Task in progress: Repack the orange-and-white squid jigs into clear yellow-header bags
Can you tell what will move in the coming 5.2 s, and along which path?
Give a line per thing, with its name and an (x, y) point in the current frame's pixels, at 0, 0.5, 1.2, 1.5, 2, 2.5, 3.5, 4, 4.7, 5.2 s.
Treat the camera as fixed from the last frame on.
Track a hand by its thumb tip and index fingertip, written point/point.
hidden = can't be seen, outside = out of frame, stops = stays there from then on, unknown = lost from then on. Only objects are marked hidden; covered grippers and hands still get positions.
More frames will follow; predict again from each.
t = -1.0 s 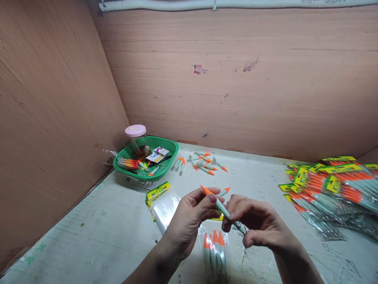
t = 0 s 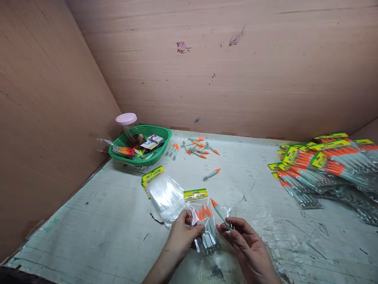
orange-and-white squid jig: (221, 214) (236, 220) (210, 217) (208, 211) (207, 209) (207, 207) (208, 206) (206, 207) (208, 212) (206, 209)
clear yellow-header bag of squid jigs: (202, 222) (199, 206) (194, 201) (193, 202) (192, 201) (192, 201) (192, 204) (192, 205) (194, 209) (192, 206)
left hand: (207, 224)/(197, 217) (202, 206)/(205, 202) (194, 197)/(203, 197) (194, 197)/(202, 195) (195, 198)/(203, 198) (195, 199)/(203, 197) (200, 201)/(203, 199) (203, 204)/(203, 201) (207, 212)/(207, 210) (205, 208)/(203, 208)
right hand: (232, 229)/(228, 221) (262, 270)/(248, 242) (217, 245)/(212, 231) (223, 239)/(214, 231) (221, 236)/(216, 226) (221, 233)/(217, 222) (220, 227)/(216, 222) (215, 227)/(211, 224) (215, 220)/(216, 232) (217, 220)/(212, 224)

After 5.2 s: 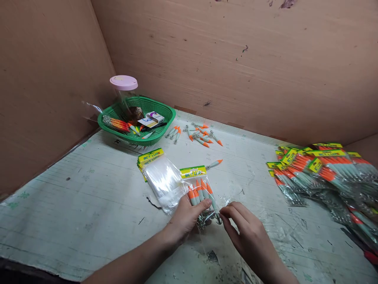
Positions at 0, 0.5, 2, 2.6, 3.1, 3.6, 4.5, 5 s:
left hand: (213, 200)/(208, 199) (212, 211)/(209, 202) (217, 202)/(215, 199) (219, 204)/(214, 199) (220, 206)/(214, 202) (217, 203)/(214, 198) (220, 208)/(216, 201) (213, 202)/(210, 188)
right hand: (225, 214)/(219, 217) (221, 218)/(217, 224) (231, 226)/(230, 228) (235, 228)/(231, 226) (234, 229)/(224, 220) (236, 225)/(229, 221) (238, 222)/(232, 219) (239, 222)/(235, 215)

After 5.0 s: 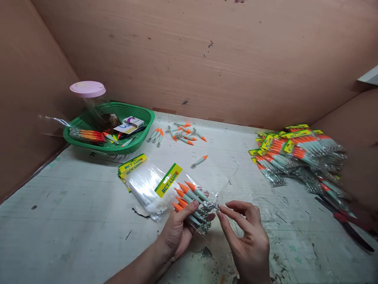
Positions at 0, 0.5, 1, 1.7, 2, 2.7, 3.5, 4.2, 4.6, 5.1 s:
orange-and-white squid jig: (201, 195) (202, 195) (200, 194) (207, 198) (206, 195) (203, 205) (202, 203) (201, 207) stops
left hand: (197, 200)/(196, 186) (200, 199)/(194, 187) (197, 199)/(194, 187) (192, 192)/(198, 191) (193, 192)/(201, 193) unknown
right hand: (224, 215)/(219, 208) (221, 211)/(219, 206) (218, 211)/(218, 204) (224, 214)/(223, 209) (223, 213)/(223, 209) (215, 220)/(216, 220) (217, 226)/(210, 227) (213, 218)/(209, 226) (213, 219)/(209, 226) (211, 224)/(208, 222)

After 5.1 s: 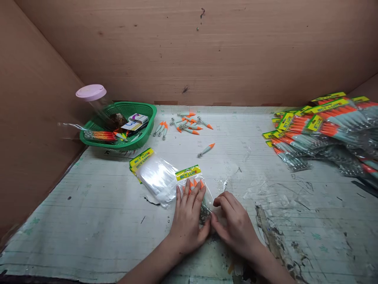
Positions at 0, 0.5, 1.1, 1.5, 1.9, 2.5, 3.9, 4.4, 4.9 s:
orange-and-white squid jig: (206, 196) (208, 194) (207, 195) (209, 197) (208, 192) (206, 185) (206, 191) (209, 191) (206, 190)
clear yellow-header bag of squid jigs: (195, 192) (195, 190) (196, 192) (197, 193) (198, 192) (193, 191) (195, 200) (196, 201) (193, 198)
left hand: (203, 216)/(205, 188) (201, 212)/(207, 192) (202, 210)/(207, 204) (197, 217)/(196, 194) (196, 202)/(187, 192) (193, 198)/(199, 191) (202, 199)/(203, 193) (200, 199)/(199, 193) (199, 193)/(194, 189)
right hand: (217, 211)/(214, 210) (216, 212)/(213, 210) (215, 215)/(211, 211) (219, 218)/(219, 213) (210, 219)/(207, 215) (222, 215)/(217, 208) (227, 208)/(235, 201) (231, 209)/(235, 202) (228, 205)/(232, 198)

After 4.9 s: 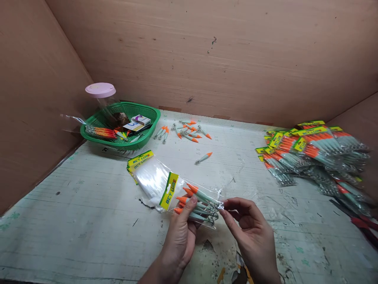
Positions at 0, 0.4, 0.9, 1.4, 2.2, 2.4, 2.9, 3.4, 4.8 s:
orange-and-white squid jig: (204, 196) (205, 197) (206, 197) (207, 195) (210, 200) (209, 201) (207, 198) (207, 199) (211, 204)
left hand: (197, 198)/(192, 194) (197, 199)/(195, 197) (202, 203)/(197, 198) (201, 200)/(197, 195) (199, 199)/(197, 194) (203, 202)/(202, 197) (201, 201)/(198, 195) (203, 204)/(199, 199) (202, 200)/(200, 197)
right hand: (224, 211)/(228, 205) (224, 211)/(226, 204) (223, 212)/(229, 203) (228, 216)/(230, 214) (228, 217)/(228, 214) (227, 218)/(227, 216) (227, 216)/(224, 209) (223, 217)/(226, 208) (224, 222)/(223, 219)

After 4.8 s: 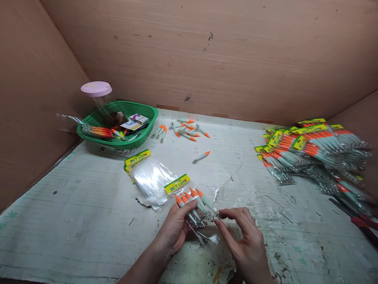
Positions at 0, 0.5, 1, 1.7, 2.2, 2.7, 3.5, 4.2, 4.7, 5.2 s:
orange-and-white squid jig: (207, 203) (207, 202) (206, 201) (204, 197) (202, 199) (205, 196) (212, 201) (209, 204) (203, 222) (202, 219)
clear yellow-header bag of squid jigs: (191, 204) (191, 204) (189, 202) (189, 204) (189, 206) (193, 206) (198, 208) (193, 208) (191, 214) (188, 211)
left hand: (198, 199)/(196, 196) (199, 199)/(198, 196) (200, 202)/(198, 196) (196, 199)/(203, 197) (200, 205)/(199, 202) (202, 206)/(198, 199) (207, 208)/(202, 203) (208, 209)/(204, 203) (194, 245)/(193, 209) (191, 238)/(203, 216)
right hand: (220, 222)/(219, 218) (222, 226)/(222, 215) (218, 222)/(221, 227) (217, 222)/(215, 223) (218, 217)/(216, 211) (221, 218)/(219, 222) (227, 217)/(227, 222) (227, 217)/(226, 226) (213, 247)/(215, 244) (210, 240)/(206, 240)

